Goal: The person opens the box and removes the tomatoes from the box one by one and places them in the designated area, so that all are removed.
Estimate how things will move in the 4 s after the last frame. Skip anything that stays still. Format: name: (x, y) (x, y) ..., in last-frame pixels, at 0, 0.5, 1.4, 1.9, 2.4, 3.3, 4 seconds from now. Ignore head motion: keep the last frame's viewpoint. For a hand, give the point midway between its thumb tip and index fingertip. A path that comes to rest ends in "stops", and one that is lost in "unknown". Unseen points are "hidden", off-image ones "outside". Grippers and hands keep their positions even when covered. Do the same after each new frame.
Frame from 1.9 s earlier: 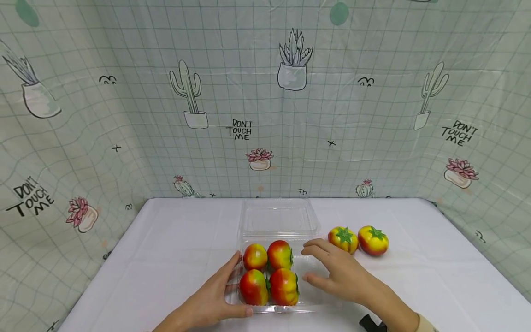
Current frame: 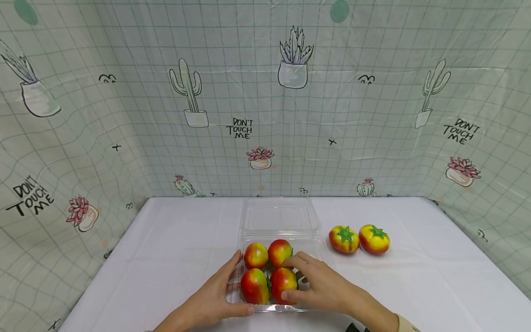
red and yellow tomato: (284, 285) (284, 285) (286, 284) (291, 281) (302, 273) (315, 253) (325, 240)
right hand: (283, 278) (282, 279) (285, 277) (291, 274) (301, 266) (312, 247) (321, 237)

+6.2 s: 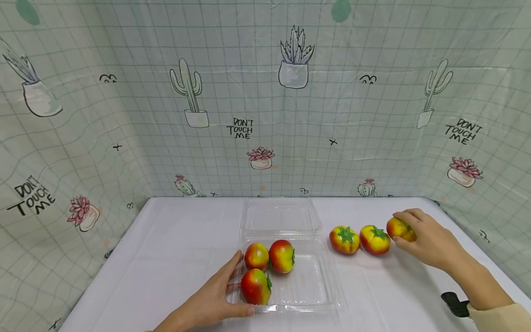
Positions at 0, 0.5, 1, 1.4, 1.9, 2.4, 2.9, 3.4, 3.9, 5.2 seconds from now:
red and yellow tomato: (402, 230) (406, 234) (405, 237) (403, 237) (402, 237) (404, 240) stops
right hand: (392, 227) (397, 230) (395, 234) (391, 235) (391, 234) (391, 232) (376, 231) (354, 236) (333, 240) (300, 250)

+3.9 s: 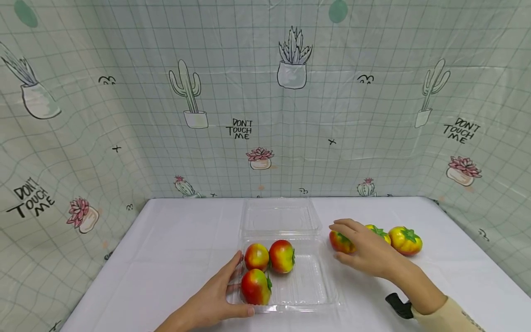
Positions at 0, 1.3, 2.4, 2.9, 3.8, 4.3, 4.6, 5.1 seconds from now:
right hand: (332, 239) (300, 250) (288, 254) (285, 253) stops

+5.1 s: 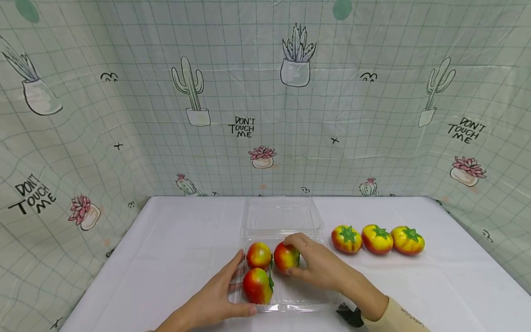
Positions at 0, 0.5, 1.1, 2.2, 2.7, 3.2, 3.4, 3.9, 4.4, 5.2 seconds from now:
red and yellow tomato: (286, 257) (289, 260) (286, 261) (289, 255) (290, 255) (294, 250) (296, 249) (302, 243) (308, 238) (337, 240)
right hand: (286, 256) (287, 257) (282, 260) (285, 254) (287, 253) (290, 248) (291, 247) (297, 241) (304, 236) (333, 238)

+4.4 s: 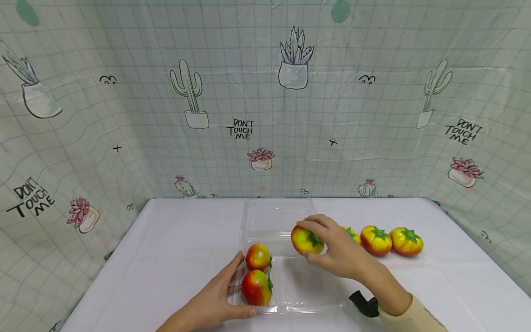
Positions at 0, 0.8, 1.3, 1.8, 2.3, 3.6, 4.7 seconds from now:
red and yellow tomato: (307, 240) (336, 242) (346, 246) (352, 250) (353, 258) (352, 265) (352, 266)
right hand: (303, 238) (331, 239) (341, 244) (347, 246) (345, 256) (344, 262) (346, 249)

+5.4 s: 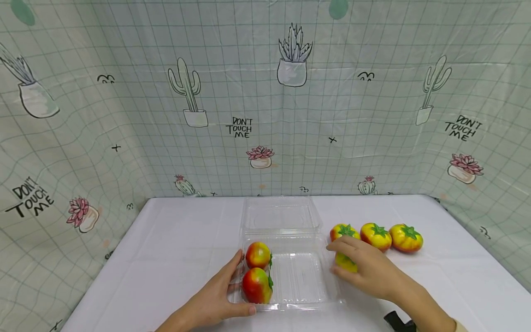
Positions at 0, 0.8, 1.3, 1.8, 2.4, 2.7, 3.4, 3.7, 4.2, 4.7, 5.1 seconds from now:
right hand: (330, 258) (293, 273) (270, 278) (257, 278) (255, 282) (258, 280) (258, 283) (257, 282) (259, 282) (257, 282) (264, 277)

